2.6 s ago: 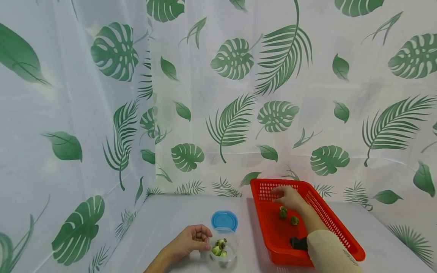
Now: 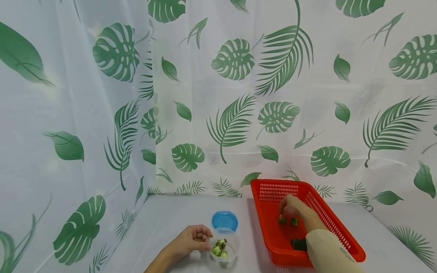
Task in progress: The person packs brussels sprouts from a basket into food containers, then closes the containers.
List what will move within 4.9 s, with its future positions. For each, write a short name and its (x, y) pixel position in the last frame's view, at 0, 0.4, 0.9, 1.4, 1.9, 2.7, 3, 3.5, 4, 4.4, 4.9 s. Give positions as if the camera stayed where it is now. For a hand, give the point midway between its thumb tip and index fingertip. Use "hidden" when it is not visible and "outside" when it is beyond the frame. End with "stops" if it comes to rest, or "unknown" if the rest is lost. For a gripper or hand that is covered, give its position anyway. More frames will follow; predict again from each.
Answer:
green brussels sprout: (282, 221) (282, 221) (281, 220) (280, 217) (278, 208) (270, 193) (266, 190) (260, 185) (253, 183) (245, 184) (237, 187)
right hand: (287, 213) (286, 215) (286, 215) (285, 212) (282, 203) (276, 189) (272, 186) (267, 181) (260, 179) (253, 181) (246, 184)

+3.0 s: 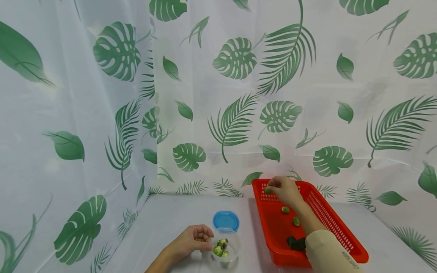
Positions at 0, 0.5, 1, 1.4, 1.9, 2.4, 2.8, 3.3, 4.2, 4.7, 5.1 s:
green brussels sprout: (268, 190) (261, 185) (255, 183) (246, 184) (238, 187) (233, 192) (231, 197) (230, 204) (227, 217) (229, 220) (229, 225)
right hand: (274, 186) (269, 181) (262, 179) (255, 181) (247, 184) (243, 189) (240, 194) (238, 200) (234, 213) (237, 216) (236, 221)

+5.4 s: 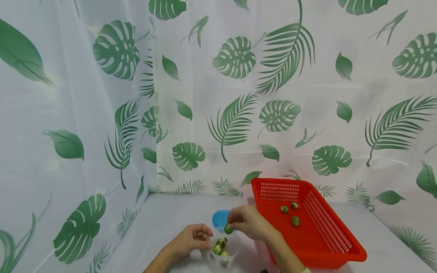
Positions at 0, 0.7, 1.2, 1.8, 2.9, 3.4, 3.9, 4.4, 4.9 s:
green brussels sprout: (229, 229) (229, 234) (229, 238) (229, 241) (229, 246) (231, 250) stops
right hand: (235, 225) (235, 229) (234, 234) (234, 238) (234, 242) (234, 242) (232, 241) (231, 227) (232, 219)

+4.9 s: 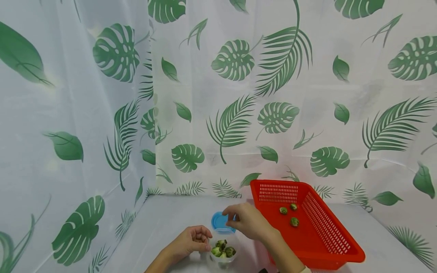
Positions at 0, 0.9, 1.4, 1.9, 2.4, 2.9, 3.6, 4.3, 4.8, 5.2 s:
right hand: (231, 220) (237, 193) (240, 186) (245, 181) (254, 179) (262, 175) (270, 175) (276, 182) (278, 187) (281, 193)

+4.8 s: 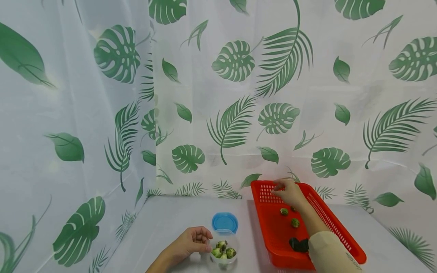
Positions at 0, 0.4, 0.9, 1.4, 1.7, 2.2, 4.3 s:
green brussels sprout: (284, 212) (284, 212) (284, 212) (284, 212) (284, 212) (283, 214) (280, 220)
right hand: (279, 188) (282, 193) (284, 202) (285, 205) (286, 207) (287, 209) (285, 218)

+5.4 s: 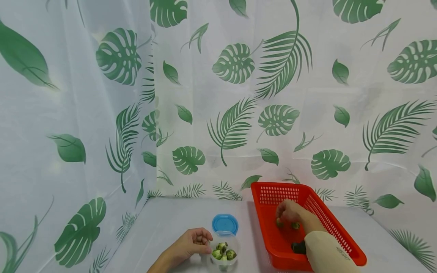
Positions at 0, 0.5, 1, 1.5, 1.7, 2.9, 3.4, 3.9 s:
green brussels sprout: (279, 221) (276, 210) (273, 201) (269, 195) (267, 191) (245, 182) (236, 184) (230, 188)
right hand: (284, 219) (280, 209) (278, 200) (275, 192) (273, 189) (252, 180) (244, 183) (239, 187)

